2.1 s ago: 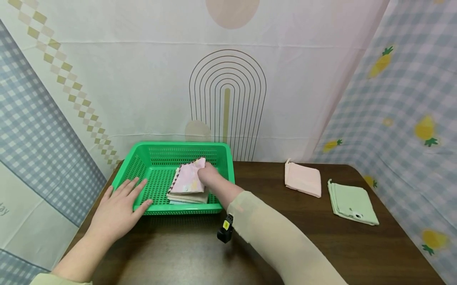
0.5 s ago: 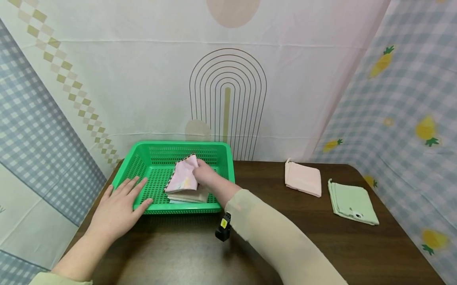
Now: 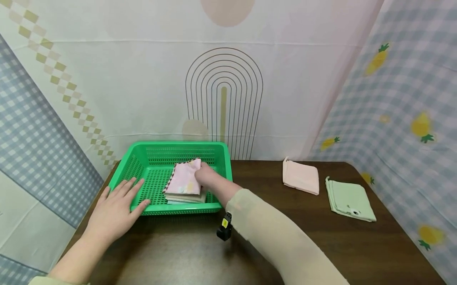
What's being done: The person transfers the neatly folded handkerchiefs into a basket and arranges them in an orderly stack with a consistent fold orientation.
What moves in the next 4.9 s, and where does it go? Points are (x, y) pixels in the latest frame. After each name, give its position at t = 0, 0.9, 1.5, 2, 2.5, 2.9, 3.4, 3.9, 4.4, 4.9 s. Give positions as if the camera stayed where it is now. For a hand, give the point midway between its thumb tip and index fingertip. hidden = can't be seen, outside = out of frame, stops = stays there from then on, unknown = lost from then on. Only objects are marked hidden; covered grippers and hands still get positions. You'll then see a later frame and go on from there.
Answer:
right hand: (201, 168) (207, 163) (206, 162) (205, 168) (212, 176) (219, 186) (233, 196) (247, 203) (254, 203) (264, 199)

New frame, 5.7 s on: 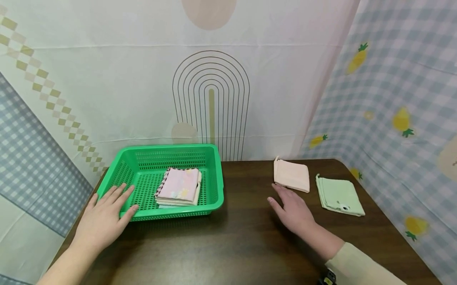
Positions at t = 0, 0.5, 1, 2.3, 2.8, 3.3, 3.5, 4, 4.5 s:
right hand: (272, 191) (281, 184) (290, 179) (304, 175) (306, 175) (306, 178) stops

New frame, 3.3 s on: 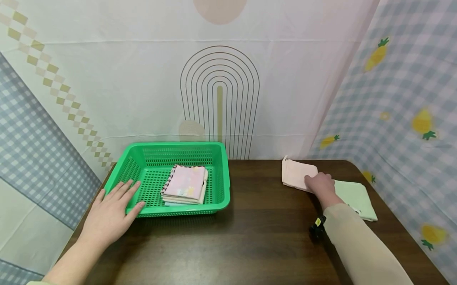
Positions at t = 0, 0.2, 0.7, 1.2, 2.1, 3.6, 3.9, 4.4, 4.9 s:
plain pale pink handkerchief with loop: (300, 175) (300, 175) (300, 175) (302, 176) (301, 175) (294, 177) (290, 175) (283, 174) (280, 174)
right hand: (316, 179) (315, 179) (315, 179) (316, 180) (314, 170) (306, 169) (302, 169) (296, 166) (292, 166)

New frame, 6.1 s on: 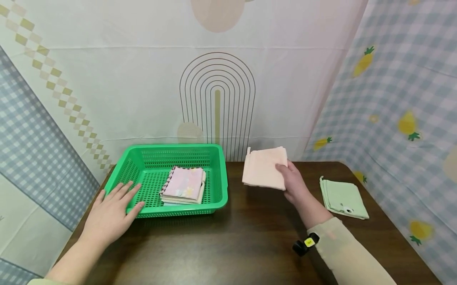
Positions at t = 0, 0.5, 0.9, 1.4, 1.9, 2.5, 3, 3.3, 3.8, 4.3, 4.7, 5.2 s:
plain pale pink handkerchief with loop: (265, 168) (258, 166) (253, 166) (245, 166) (237, 167) (227, 165) (218, 165) (211, 166) (199, 167) (189, 168) (185, 168) (182, 167)
right hand: (279, 161) (272, 159) (266, 159) (259, 158) (252, 158) (241, 155) (230, 155) (223, 155) (212, 156) (202, 157) (198, 156) (194, 156)

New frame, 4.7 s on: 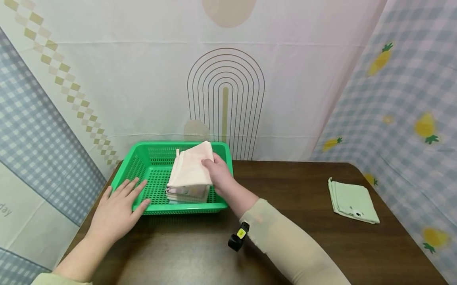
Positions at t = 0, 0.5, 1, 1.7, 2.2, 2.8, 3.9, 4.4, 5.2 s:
plain pale pink handkerchief with loop: (191, 166) (188, 166) (186, 167) (183, 169) (183, 172) (185, 176) stops
right hand: (204, 155) (200, 154) (198, 155) (195, 156) (195, 161) (201, 166) (206, 167) (207, 166) (218, 171)

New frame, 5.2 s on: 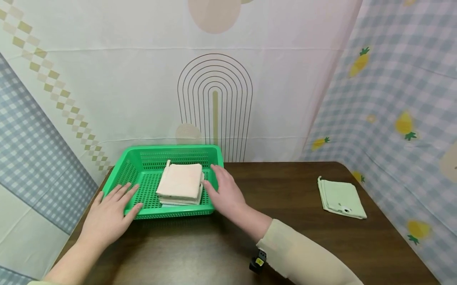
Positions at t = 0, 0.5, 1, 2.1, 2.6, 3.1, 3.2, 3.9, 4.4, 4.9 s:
right hand: (209, 172) (219, 174) (229, 178) (242, 184) (249, 188) (256, 189) (257, 189) (266, 191) unknown

